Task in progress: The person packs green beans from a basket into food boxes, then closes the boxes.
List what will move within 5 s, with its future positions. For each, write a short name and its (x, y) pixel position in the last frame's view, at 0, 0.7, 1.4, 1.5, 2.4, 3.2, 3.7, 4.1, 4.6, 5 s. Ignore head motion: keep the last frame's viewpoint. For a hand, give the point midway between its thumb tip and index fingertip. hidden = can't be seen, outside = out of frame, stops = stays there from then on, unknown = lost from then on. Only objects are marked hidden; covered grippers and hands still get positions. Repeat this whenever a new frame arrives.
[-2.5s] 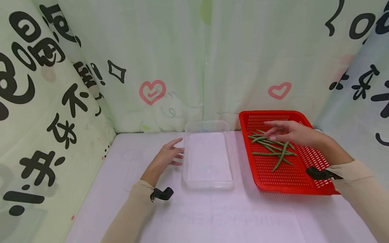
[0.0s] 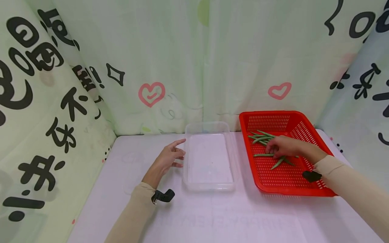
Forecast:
green bean: (271, 155) (270, 145) (270, 137) (269, 136) (244, 132) (220, 131) (211, 132) (205, 148) stops
right hand: (272, 155) (272, 145) (272, 138) (271, 137) (247, 132) (224, 132) (215, 134) (214, 132) (233, 129) (248, 132)

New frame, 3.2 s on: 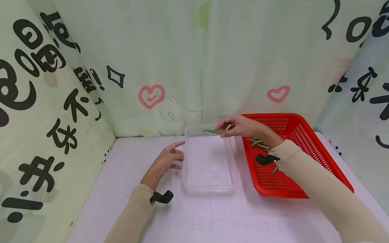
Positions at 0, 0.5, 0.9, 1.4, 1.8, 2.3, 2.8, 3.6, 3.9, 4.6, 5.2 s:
green bean: (219, 132) (210, 134) (204, 149) stops
green bean: (275, 169) (275, 169) (275, 169) (275, 169) (275, 169) (275, 169) (275, 169) (275, 169) (275, 169) (280, 160) (275, 156)
right hand: (223, 134) (214, 136) (214, 133) (232, 131) (247, 134) (262, 138) (274, 146) (278, 153) (280, 156) stops

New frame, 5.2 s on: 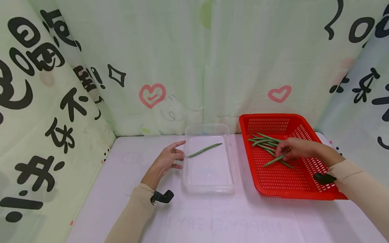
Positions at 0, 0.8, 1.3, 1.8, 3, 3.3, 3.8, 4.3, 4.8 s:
green bean: (281, 157) (277, 152) (276, 148) (273, 143) (251, 139) (244, 141) (231, 142) (219, 143) (210, 144)
right hand: (283, 158) (280, 153) (279, 149) (275, 145) (255, 141) (248, 141) (235, 143) (223, 145) (215, 144)

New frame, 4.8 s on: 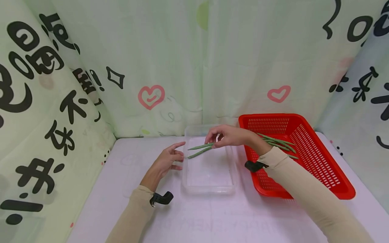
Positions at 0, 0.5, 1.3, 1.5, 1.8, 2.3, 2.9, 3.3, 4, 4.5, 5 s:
green bean: (209, 145) (206, 162) stops
green bean: (277, 152) (277, 152) (277, 152) (277, 152) (277, 152) (277, 152) (277, 152) (276, 154) (276, 152) (276, 148) (274, 143)
right hand: (214, 145) (221, 141) (248, 138) (252, 139) (260, 141) (267, 145) (271, 150) (272, 151) (274, 151) (275, 147) (273, 143)

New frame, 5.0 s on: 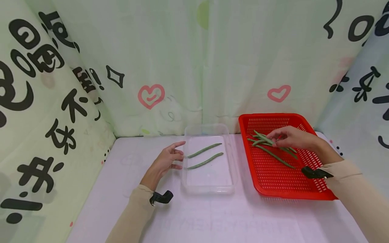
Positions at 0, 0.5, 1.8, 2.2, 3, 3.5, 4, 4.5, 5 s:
green bean: (274, 143) (270, 141) (247, 138) (241, 138) (219, 139) (211, 142) (207, 171) stops
right hand: (273, 142) (269, 140) (248, 138) (242, 139) (223, 138) (214, 141) (224, 138) (238, 138) (251, 138)

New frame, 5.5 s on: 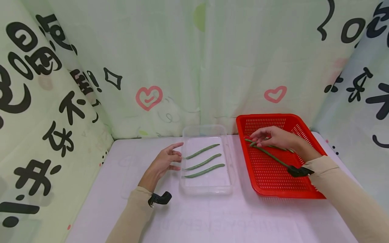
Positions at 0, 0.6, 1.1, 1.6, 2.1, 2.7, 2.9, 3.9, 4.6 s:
green bean: (272, 156) (272, 156) (271, 156) (271, 157) (271, 155) (271, 150) (270, 148) (267, 141) (263, 138)
right hand: (258, 142) (265, 147) (268, 150) (268, 154) (269, 153) (270, 150) (270, 149) (268, 142) (262, 138)

